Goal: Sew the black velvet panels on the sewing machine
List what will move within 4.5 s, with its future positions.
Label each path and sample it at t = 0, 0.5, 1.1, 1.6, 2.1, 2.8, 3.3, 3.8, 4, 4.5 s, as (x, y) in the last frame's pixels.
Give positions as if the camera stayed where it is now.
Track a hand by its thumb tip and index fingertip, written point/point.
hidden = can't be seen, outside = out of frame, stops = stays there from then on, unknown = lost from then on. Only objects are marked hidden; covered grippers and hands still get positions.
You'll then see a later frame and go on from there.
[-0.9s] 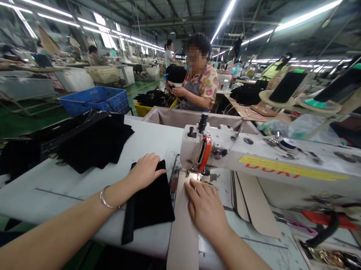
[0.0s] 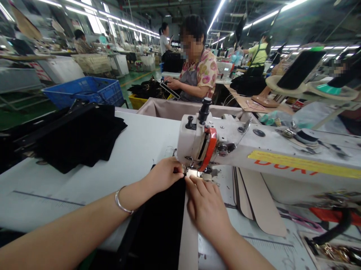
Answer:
black velvet panel: (158, 224) (162, 219) (161, 217) (162, 214) (164, 204) (166, 183) (168, 167) (169, 156) (169, 153) (170, 151)
beige rounded strip: (190, 227) (192, 225) (191, 223) (192, 222) (192, 214) (189, 192) (190, 176) (190, 173) stops
left hand: (181, 174)/(182, 177) (184, 170)/(187, 172) (181, 187)/(186, 182) (182, 185)/(188, 181) (173, 259)/(190, 226) (171, 221)/(185, 218) (176, 197)/(185, 197) (182, 180)/(187, 180) (182, 173)/(187, 176) (183, 171)/(186, 174)

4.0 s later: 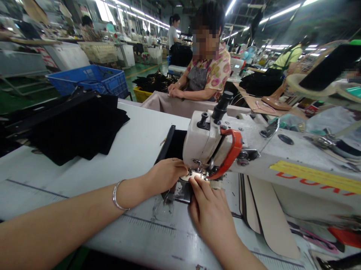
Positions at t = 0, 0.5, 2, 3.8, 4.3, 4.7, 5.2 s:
black velvet panel: hidden hidden hidden hidden hidden (79, 130) (106, 163)
beige rounded strip: hidden hidden (272, 203) (181, 229) (182, 226) (187, 205) (186, 217)
left hand: (184, 174)/(189, 177) (186, 172)/(189, 176) (177, 177)/(182, 170) (180, 199)/(191, 189) (180, 197)/(191, 187) (108, 139)/(110, 132) (124, 150)/(130, 147)
right hand: (196, 199)/(191, 179) (196, 197)/(192, 177) (278, 220)/(289, 211) unknown

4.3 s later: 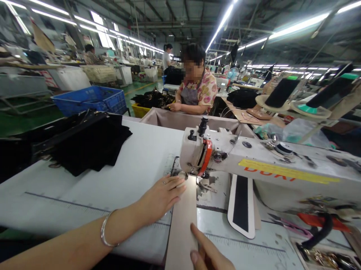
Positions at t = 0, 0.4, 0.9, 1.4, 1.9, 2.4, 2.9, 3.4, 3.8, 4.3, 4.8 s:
black velvet panel: hidden (94, 146) (118, 172) (157, 218) (156, 228) (162, 223) (164, 220) (165, 220) (171, 197) (170, 183) (171, 171)
beige rounded strip: (183, 227) (187, 208) (186, 219) (188, 225) (188, 230) (190, 229) (190, 228) (191, 229) (191, 218) (190, 196) (191, 184)
left hand: (180, 199)/(189, 190) (116, 152)/(118, 146) (132, 160)/(136, 157) (164, 181)/(165, 178) (174, 188)/(174, 182) (183, 179)/(185, 181) (184, 186)/(188, 185) (182, 196)/(189, 189) (173, 261)/(191, 241) (172, 224)/(188, 221) (178, 202)/(188, 201)

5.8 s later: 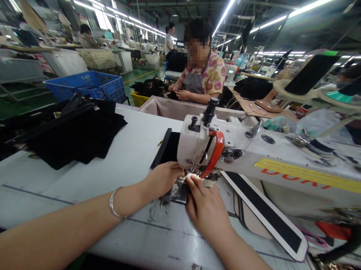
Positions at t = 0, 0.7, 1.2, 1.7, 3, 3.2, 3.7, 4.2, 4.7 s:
black velvet panel: (168, 151) (167, 151) (169, 159) (172, 113) hidden hidden hidden hidden hidden
beige strip with black backing: (263, 210) (263, 210) (255, 196) (191, 231) (182, 214) (180, 220) (190, 231) stops
black velvet panel: hidden hidden hidden hidden hidden (83, 145) (156, 225) (154, 224) (156, 226)
left hand: (182, 175)/(187, 176) (179, 172)/(185, 176) (182, 173)/(185, 171) (178, 186)/(185, 178) unknown
right hand: (192, 196)/(187, 178) (222, 200)/(216, 189) (251, 196)/(251, 191) (202, 230)/(202, 205) (193, 206)/(185, 190) (195, 200)/(183, 187) (195, 199)/(186, 181) (195, 199)/(186, 180) (195, 198)/(187, 179)

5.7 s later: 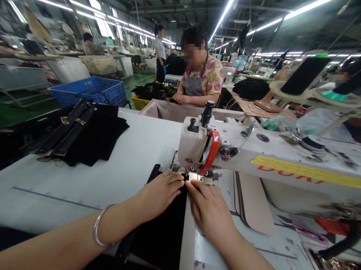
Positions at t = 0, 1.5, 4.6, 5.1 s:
beige strip with black backing: (189, 227) (188, 181) hidden hidden
black velvet panel: (157, 223) (168, 165) hidden hidden
beige rounded strip: (255, 202) (255, 202) (182, 225) (181, 224)

